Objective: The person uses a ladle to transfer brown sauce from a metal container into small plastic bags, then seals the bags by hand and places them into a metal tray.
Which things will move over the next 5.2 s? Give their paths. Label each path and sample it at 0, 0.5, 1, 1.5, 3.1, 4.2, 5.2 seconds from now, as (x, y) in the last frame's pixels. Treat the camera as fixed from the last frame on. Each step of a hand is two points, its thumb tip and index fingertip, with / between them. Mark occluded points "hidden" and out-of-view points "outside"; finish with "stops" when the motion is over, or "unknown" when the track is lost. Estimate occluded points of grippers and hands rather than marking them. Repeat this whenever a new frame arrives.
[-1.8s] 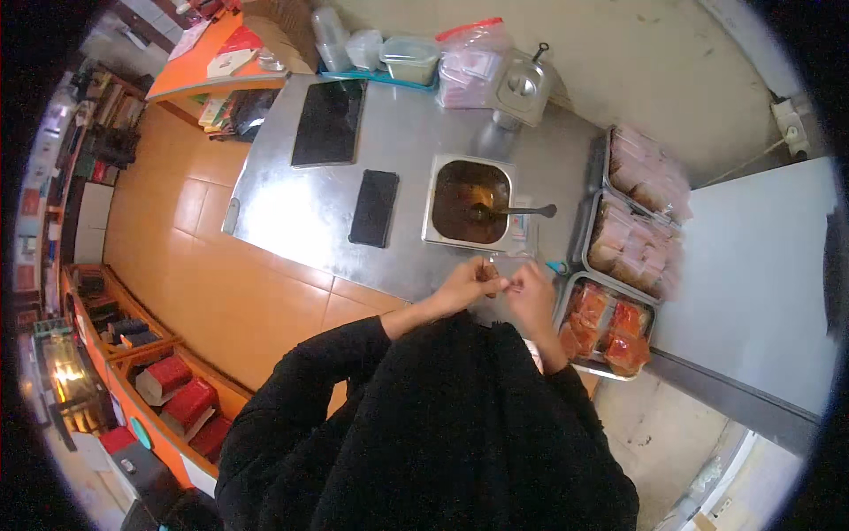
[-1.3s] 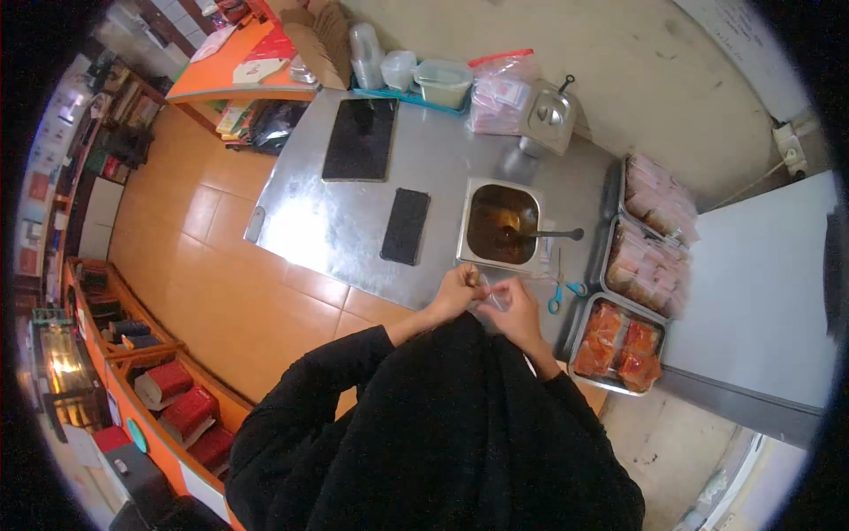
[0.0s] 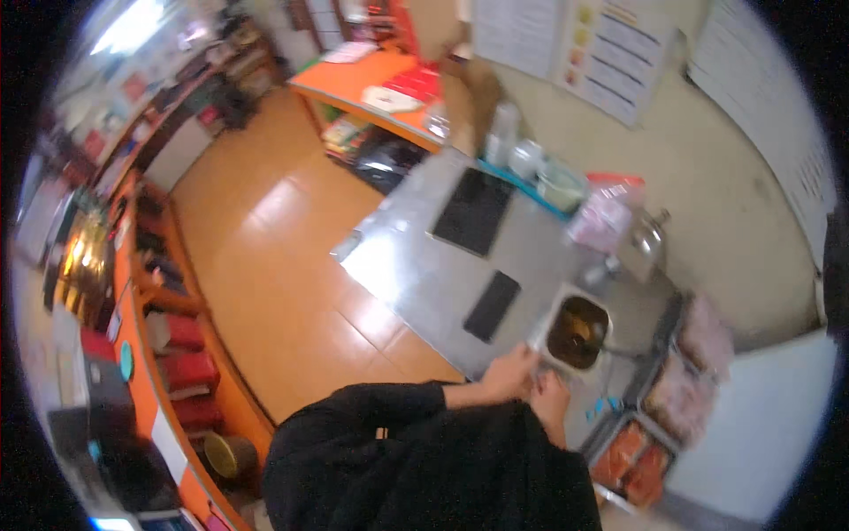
black ladle: (613, 352) (613, 352) (613, 352) (613, 352) (613, 352) (599, 348) (586, 387)
square metal sauce container: (578, 332) (578, 332) (578, 332) (578, 332) (578, 332) (578, 332) (586, 348)
small clear zip bag: (539, 376) (542, 375) (540, 380) (542, 382) (544, 358) (516, 339) (528, 336)
left hand: (530, 372)/(533, 356) (532, 376)/(533, 361) (534, 377)/(533, 370) (530, 377)/(529, 382) (540, 360)/(545, 343) (526, 350)/(524, 331) (534, 347)/(535, 333)
right hand: (536, 379)/(542, 374) (547, 372)/(543, 375) (547, 374)/(547, 382) (556, 374)/(550, 386) (551, 359)/(562, 352) (601, 357)/(603, 353) (583, 394)/(585, 395)

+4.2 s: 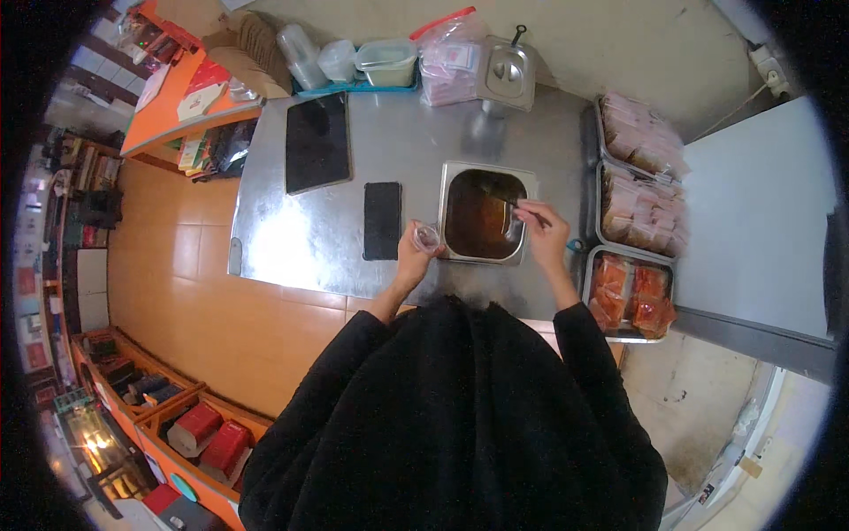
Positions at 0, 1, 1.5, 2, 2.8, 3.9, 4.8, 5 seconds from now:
black ladle: (512, 203) (521, 251) (519, 239) (512, 270) (509, 243) (543, 191) (551, 197) (549, 208)
square metal sauce container: (484, 212) (496, 212) (504, 213) (512, 220) (486, 205) stops
small clear zip bag: (426, 238) (434, 229) (442, 232) (457, 245) (430, 219) (476, 181) (486, 173) (489, 177)
left hand: (443, 243)/(429, 226) (448, 236)/(439, 222) (452, 237)/(444, 226) (465, 245)/(459, 241) (439, 223)/(425, 209) (489, 196)/(485, 176) (499, 191)/(492, 158) (502, 192)/(495, 159)
right hand: (523, 210)/(522, 204) (525, 258)/(527, 258) (525, 248)/(525, 245) (516, 275)/(518, 276) (543, 255)/(541, 253) (605, 231)/(605, 231) (609, 241)/(613, 239) (596, 250)/(605, 245)

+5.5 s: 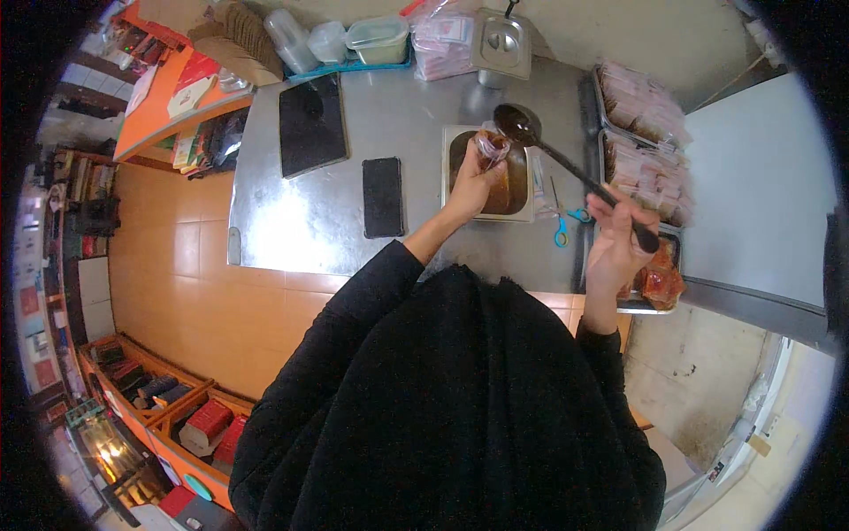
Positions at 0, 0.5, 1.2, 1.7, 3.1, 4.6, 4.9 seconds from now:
black ladle: (564, 161) (529, 171) (468, 158) (465, 147) stops
small clear zip bag: (491, 149) (492, 153) (506, 183) (508, 194) (503, 183) (496, 207) (490, 194)
left hand: (503, 162)/(493, 130) (501, 165)/(494, 141) (452, 213)/(468, 163) (400, 176)/(443, 160) (499, 176)/(495, 161) (482, 181)/(476, 175) (483, 175)/(480, 166)
right hand: (628, 207)/(630, 203) (556, 169)/(580, 155) (508, 188)/(512, 182) (507, 200)/(512, 197) (524, 198)/(521, 196) (511, 213)/(506, 214) (510, 200)/(506, 190)

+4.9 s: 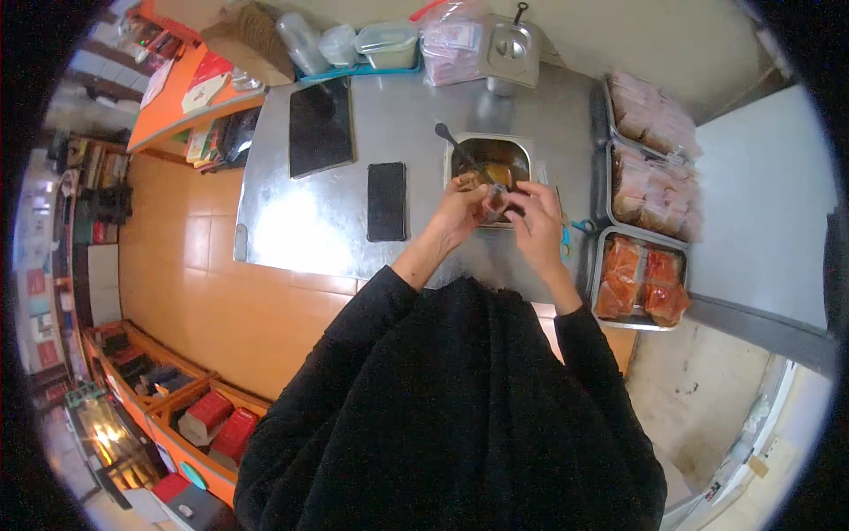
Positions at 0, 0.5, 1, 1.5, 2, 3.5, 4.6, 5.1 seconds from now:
small clear zip bag: (492, 203) (501, 201) (507, 211) (523, 194) (515, 190) (507, 180) (585, 167) (689, 148)
left hand: (486, 184)/(484, 175) (495, 189)/(482, 172) (497, 199)/(487, 175) (520, 192)/(510, 149) (518, 187)/(509, 156) (495, 164)/(470, 150) (562, 157)/(534, 124) (479, 158)/(451, 139)
right hand: (511, 209)/(508, 200) (518, 204)/(508, 203) (515, 211)/(520, 210) (544, 183)/(552, 186) (525, 176)/(531, 164) (529, 181)/(534, 176) (602, 151)/(602, 157) (701, 142)/(702, 142)

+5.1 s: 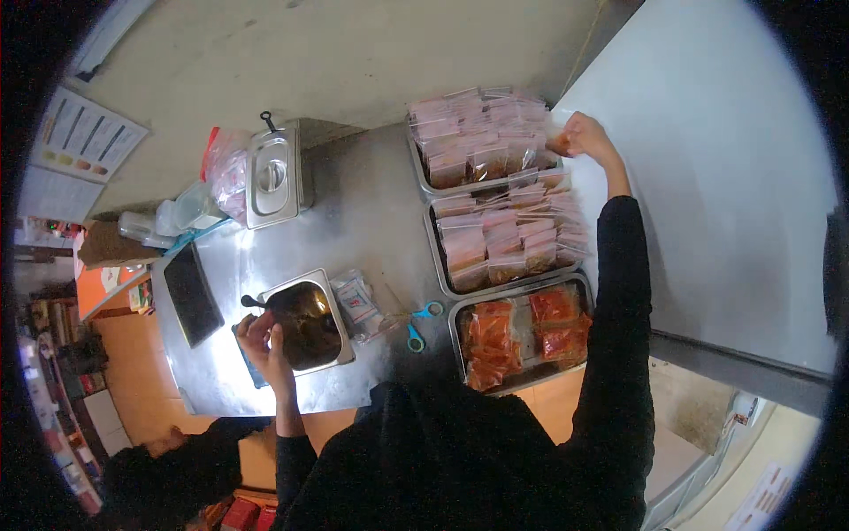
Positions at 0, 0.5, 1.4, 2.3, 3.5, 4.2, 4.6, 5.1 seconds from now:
small clear zip bag: hidden hidden hidden hidden hidden hidden (395, 251) (388, 301)
left hand: (275, 323)/(251, 313) (285, 317)/(264, 306) (271, 324)/(251, 314) (247, 363)/(229, 353) (260, 366)/(249, 355) (271, 369)/(262, 359) (279, 363)/(272, 354) (284, 362)/(277, 351)
right hand: (565, 127)/(567, 125) (552, 140)/(553, 141) (513, 155)/(514, 142) (391, 310)/(383, 302) (400, 287)/(396, 280) (405, 286)/(394, 269) (402, 278)/(398, 266) (389, 291)/(393, 289)

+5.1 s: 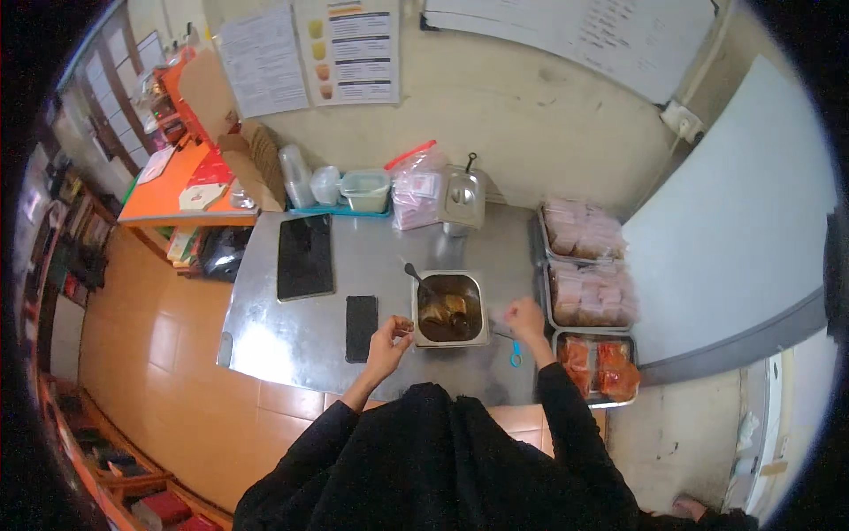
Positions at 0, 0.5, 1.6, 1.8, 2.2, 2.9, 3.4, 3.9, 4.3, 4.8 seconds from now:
small clear zip bag: (501, 323) (502, 314) (460, 343) (470, 332) (458, 332) (457, 331) (454, 332) (446, 331) (444, 324) (390, 329)
left hand: (411, 335)/(408, 323) (459, 323)/(456, 310) (465, 333)/(451, 327) (465, 341)/(459, 338) (447, 329)/(451, 313) (445, 321)/(441, 308) (441, 327)/(435, 310) (441, 318)/(433, 299) (445, 333)/(433, 310) (410, 332)/(386, 310)
right hand: (507, 313)/(509, 314) (515, 312)/(521, 312) (468, 339)/(467, 336) (480, 321)/(480, 322) (465, 338)/(461, 329) (469, 326)/(471, 342) (469, 327)/(468, 346) (445, 337)/(452, 346) (462, 322)/(471, 313) (426, 276)/(442, 263)

